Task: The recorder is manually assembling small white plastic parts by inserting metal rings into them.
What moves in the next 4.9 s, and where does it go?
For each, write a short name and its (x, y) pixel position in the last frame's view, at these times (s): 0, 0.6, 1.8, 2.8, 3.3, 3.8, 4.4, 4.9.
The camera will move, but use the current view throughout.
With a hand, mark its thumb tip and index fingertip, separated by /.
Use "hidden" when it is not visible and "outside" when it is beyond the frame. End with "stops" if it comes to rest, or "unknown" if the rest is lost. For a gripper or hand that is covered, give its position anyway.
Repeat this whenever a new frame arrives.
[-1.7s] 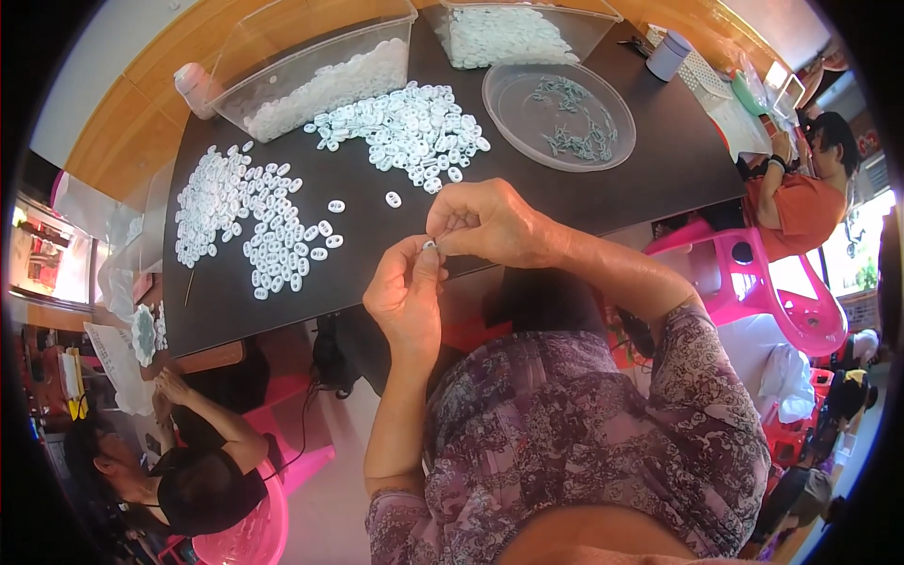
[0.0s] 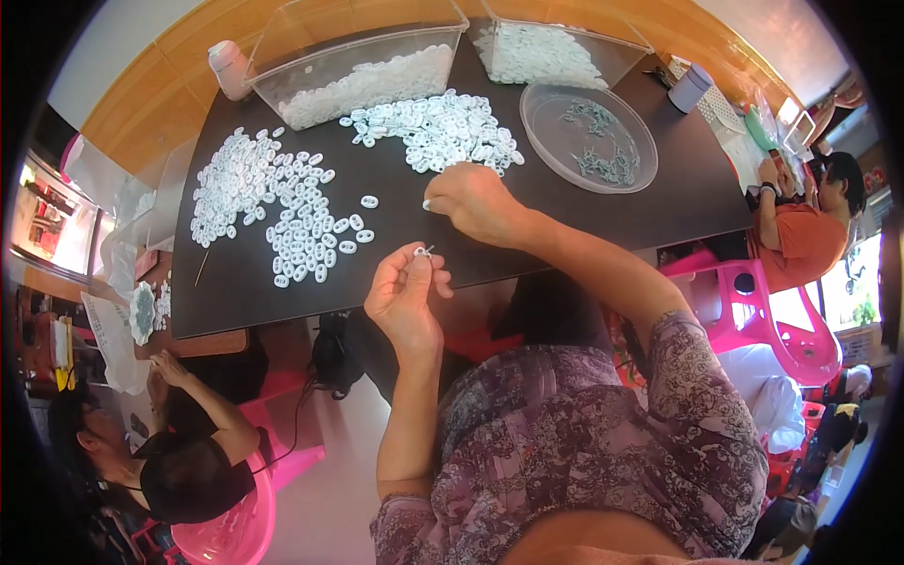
white oval plastic part: (420, 251) (419, 249) (424, 253) (424, 254) (429, 252) (435, 248) (447, 241) (453, 251)
white oval two-hole plastic cap: (427, 205) (439, 238) (439, 238) (438, 239) (433, 243) (440, 239) (450, 233) (455, 240)
left hand: (420, 254)/(421, 245) (420, 253)/(417, 238) (426, 255)/(423, 246) (428, 256)/(424, 247) (432, 250)/(430, 242) (440, 245)/(434, 229) (441, 238)/(438, 221) (446, 248)/(443, 230)
right hand: (432, 209)/(435, 197) (445, 236)/(434, 233) (446, 235)/(439, 233) (447, 235)/(439, 233) (445, 241)/(438, 239) (453, 239)/(444, 236) (465, 244)/(451, 223) (464, 256)/(453, 232)

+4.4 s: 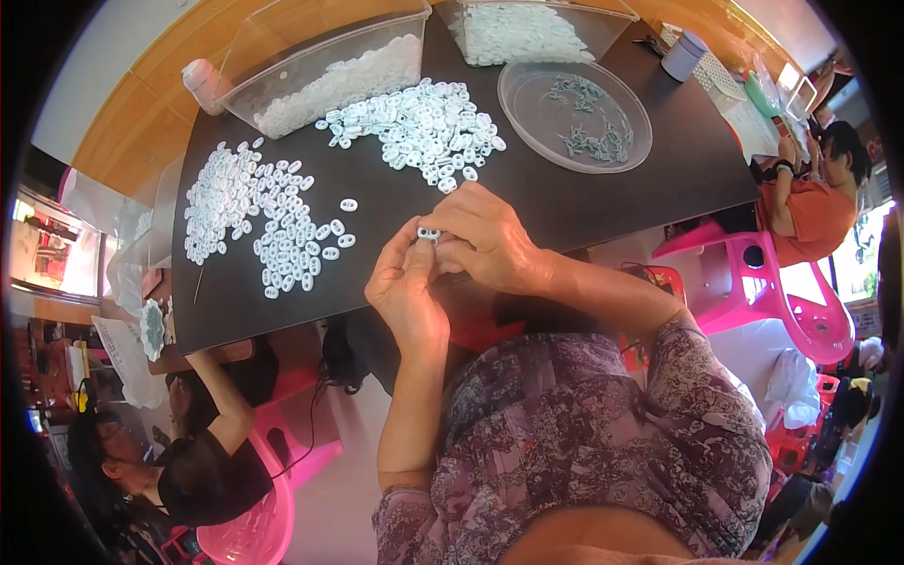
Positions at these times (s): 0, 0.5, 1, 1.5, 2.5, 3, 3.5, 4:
white oval plastic part: (428, 240) (435, 250) (435, 254) (431, 257) (428, 262) (431, 266) (430, 269) (425, 280)
white oval two-hole plastic cap: (428, 233) (432, 240) (431, 244) (429, 249) (426, 253) (429, 260) (426, 259) (425, 273)
left hand: (420, 238)/(417, 219) (426, 247)/(422, 229) (425, 250)/(422, 235) (419, 256)/(417, 240) (412, 264)/(415, 247) (412, 270)/(420, 258) (407, 268)/(416, 253) (420, 282)/(408, 271)
right hand: (446, 242)/(428, 222) (446, 254)/(431, 231) (446, 260)/(433, 233) (441, 262)/(427, 233) (436, 266)/(431, 242) (438, 269)/(434, 247) (432, 271)/(431, 246) (426, 279)/(430, 263)

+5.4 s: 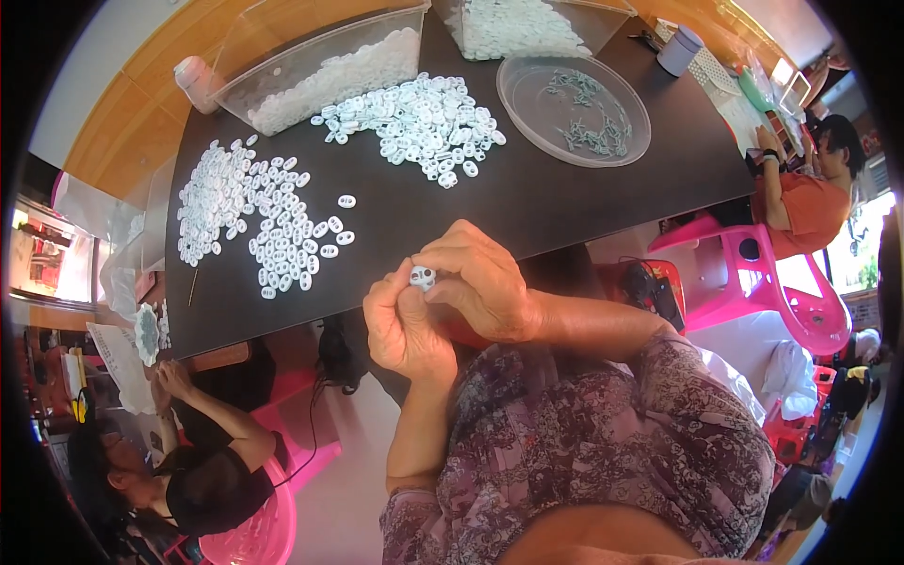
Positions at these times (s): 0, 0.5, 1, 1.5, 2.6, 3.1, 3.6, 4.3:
white oval two-hole plastic cap: (422, 274) (425, 280) (417, 276) (426, 293) (439, 264) hidden hidden hidden
left hand: (414, 291)/(405, 269) (420, 297)/(409, 272) (409, 291)/(404, 272) (419, 313)/(414, 287) (416, 261)/(413, 240) (440, 206)/(456, 180) (424, 198)/(429, 179) (412, 191)/(417, 175)
right hand: (435, 288)/(425, 262) (440, 280)/(432, 265) (432, 285)/(426, 262) (429, 297)/(430, 277) (451, 265)/(444, 244) (519, 23)/(516, 9) outside (454, 201)/(453, 194)

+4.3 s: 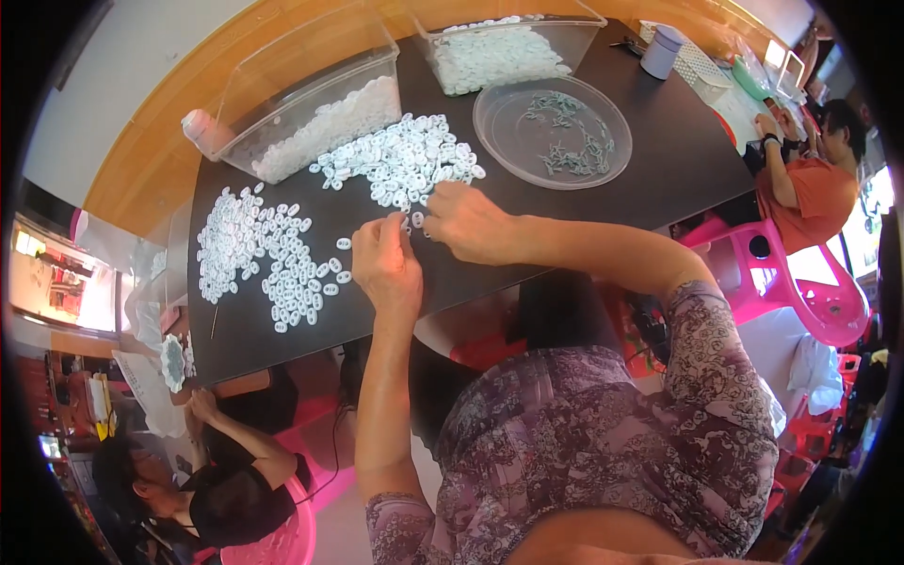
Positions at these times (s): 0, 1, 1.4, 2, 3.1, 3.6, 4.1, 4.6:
white oval plastic part: (405, 222) (417, 259) (422, 262) (425, 262) (427, 263) (425, 264) (415, 280) (417, 290)
left hand: (399, 232)/(401, 218) (415, 257)/(415, 256) (419, 260)/(419, 259) (424, 262)/(421, 259) (427, 264)/(424, 260) (421, 265)/(420, 261) (415, 281)/(412, 275) (416, 291)/(415, 286)
right hand: (440, 237)/(439, 231) (560, 156)/(557, 152) (530, 144)/(527, 133) (506, 134)/(504, 130) (510, 135)/(512, 134) (516, 128)/(518, 127) (441, 272)/(432, 264) (433, 285)/(429, 275)

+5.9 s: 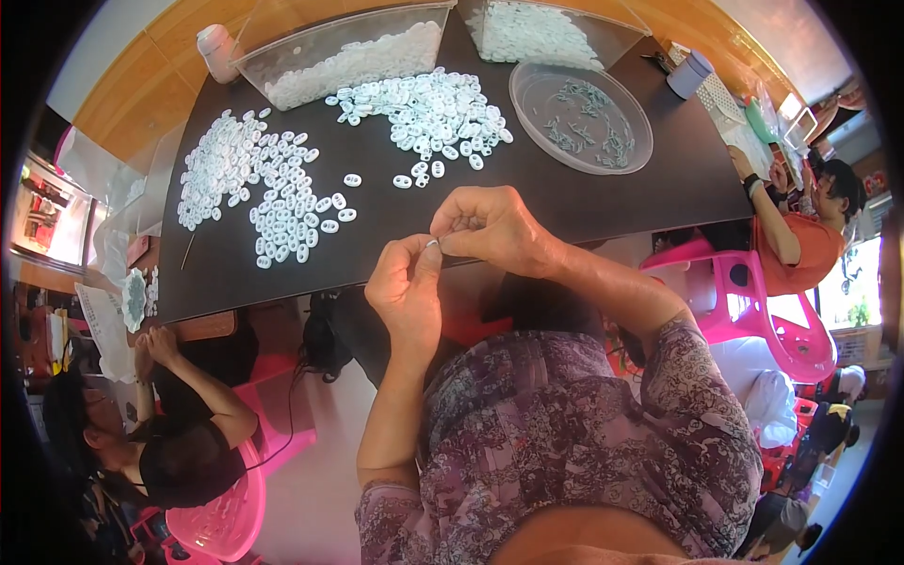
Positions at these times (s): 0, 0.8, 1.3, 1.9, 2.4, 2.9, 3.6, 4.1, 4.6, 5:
white oval plastic part: (432, 243) (427, 242) (403, 233) (404, 234) (405, 231) (406, 227) (435, 229) (461, 244) (449, 255) (446, 255)
small grey metal ring insert: (438, 242) (422, 234) (413, 230) (414, 231) (415, 228) (416, 224) (444, 229) (468, 240) (458, 251) hidden
white oval two-hole plastic cap: (401, 181) (401, 181) (401, 181) (400, 181) (399, 193) (432, 214) (462, 210) (480, 224) (467, 236) (462, 241)
left hand: (434, 249)/(433, 244) (426, 244)/(425, 239) (401, 234)/(403, 228) (401, 235)/(401, 229) unknown
right hand: (444, 247)/(441, 234) (440, 245)/(438, 243) (433, 170)/(425, 164) (417, 181)/(416, 179) (414, 191)/(402, 184) (432, 203)/(431, 214) (463, 212)/(448, 209) (481, 218)/(467, 217) (471, 231)/(457, 227) (469, 237)/(458, 231)

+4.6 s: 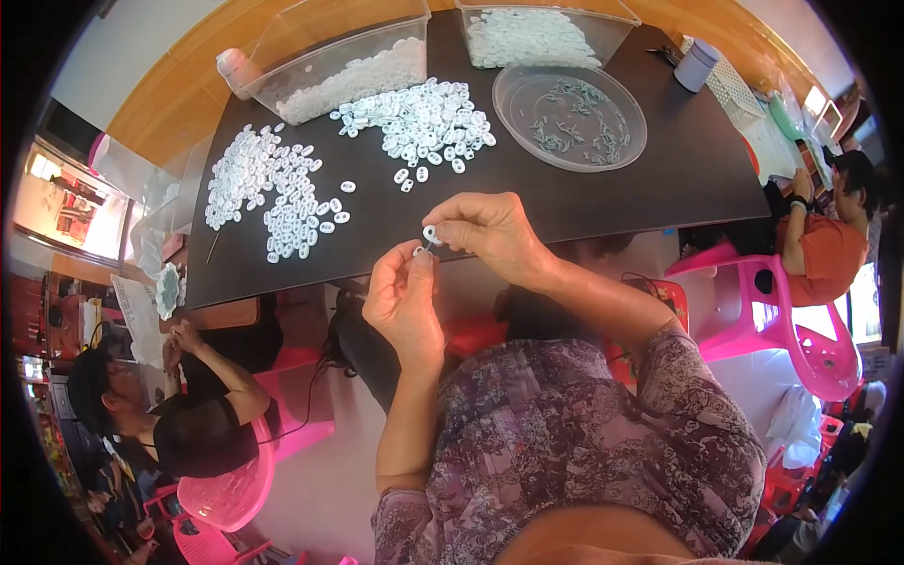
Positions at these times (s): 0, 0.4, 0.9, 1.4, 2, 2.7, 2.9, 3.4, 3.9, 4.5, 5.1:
white oval two-hole plastic cap: (431, 233) (429, 238) (426, 243) (430, 242) (427, 249) (419, 244) (418, 245) (412, 244) (409, 247) (409, 241) hidden
left hand: (423, 253)/(415, 242) (421, 254)/(417, 244) (424, 252)/(414, 239) (431, 247)/(423, 230) (425, 253)/(423, 236) (412, 251)/(409, 232) (410, 253)/(407, 231) (402, 255)/(402, 236) (394, 259)/(397, 242) (394, 256)/(402, 246) (376, 206)/(374, 194)
right hand: (440, 230)/(429, 226) (441, 235)/(431, 230) (442, 238)/(429, 235) (442, 238)/(437, 237) (444, 253)/(433, 242) (435, 260)/(421, 233) (433, 259)/(420, 233) (423, 263)/(416, 231) (417, 259)/(412, 234) (414, 254)/(411, 230) (509, 43)/(512, 27)

